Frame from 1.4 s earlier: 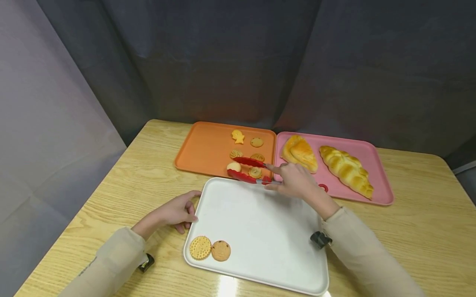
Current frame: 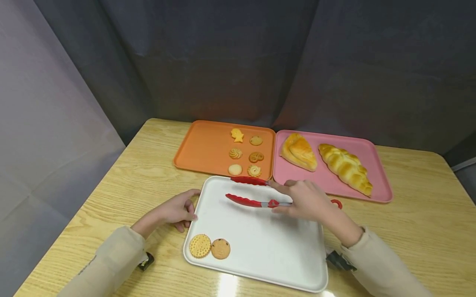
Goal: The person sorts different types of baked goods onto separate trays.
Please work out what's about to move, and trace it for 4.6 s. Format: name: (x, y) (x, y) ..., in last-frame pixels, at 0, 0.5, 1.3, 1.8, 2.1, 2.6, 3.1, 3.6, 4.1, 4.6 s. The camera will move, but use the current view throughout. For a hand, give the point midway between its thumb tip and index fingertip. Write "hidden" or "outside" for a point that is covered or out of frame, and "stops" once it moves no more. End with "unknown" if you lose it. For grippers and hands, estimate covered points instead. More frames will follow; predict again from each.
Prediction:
red kitchen tongs: (273, 195) (279, 213) (280, 232) (272, 235) (268, 235) (271, 231) (273, 224) (271, 209) (267, 193) (262, 178)
chocolate chip cookie: (220, 248) (220, 248) (220, 248) (220, 248) (220, 248) (223, 242) (225, 234) (223, 215) (220, 195) (219, 177)
right hand: (276, 197) (281, 215) (280, 233) (272, 236) (269, 236) (272, 232) (274, 225) (272, 211) (268, 195) (264, 180)

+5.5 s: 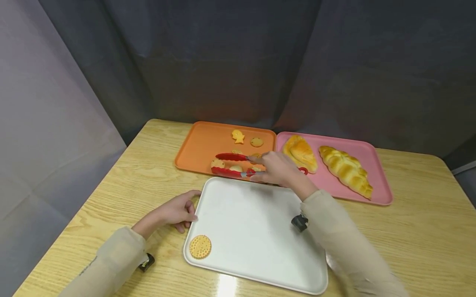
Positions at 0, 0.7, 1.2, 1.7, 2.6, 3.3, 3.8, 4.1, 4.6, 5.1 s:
red kitchen tongs: (254, 167) (254, 168) (259, 177) (264, 194) (263, 221) (251, 229) (242, 232) (241, 232) (251, 224) (258, 210)
round dotted yellow cracker: (200, 247) (200, 247) (200, 247) (200, 247) (200, 247) (200, 247) (197, 246) (197, 247) (208, 236) (216, 217)
right hand: (255, 169) (255, 169) (261, 179) (265, 196) (264, 222) (253, 231) (244, 233) (243, 233) (253, 224) (259, 212)

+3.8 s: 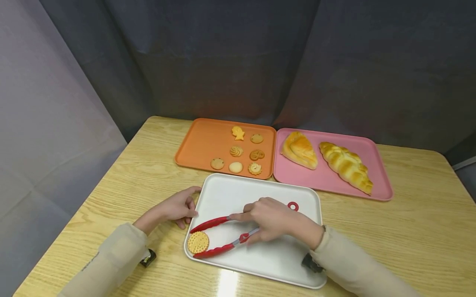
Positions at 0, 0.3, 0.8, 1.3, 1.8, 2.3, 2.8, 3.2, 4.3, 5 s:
red kitchen tongs: (242, 228) (241, 228) (251, 220) (258, 206) (258, 187) (256, 170) (251, 152) (251, 147) (254, 150) (278, 164)
round dotted yellow cracker: (198, 242) (198, 243) (209, 232) (216, 213) (217, 190) (217, 167) (218, 149) (219, 142) (220, 146) (220, 146)
right hand: (244, 229) (243, 229) (253, 220) (259, 209) (260, 190) (258, 172) (254, 155) (253, 149) (255, 152) (277, 166)

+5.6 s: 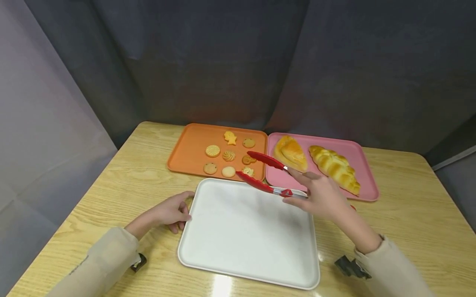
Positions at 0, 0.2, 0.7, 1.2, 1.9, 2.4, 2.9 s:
red kitchen tongs: (291, 183) (300, 188) (337, 202) (363, 214) (382, 240) (375, 248) hidden
right hand: (290, 184) (301, 189) (334, 201) (361, 211) (384, 237) (380, 247) unknown

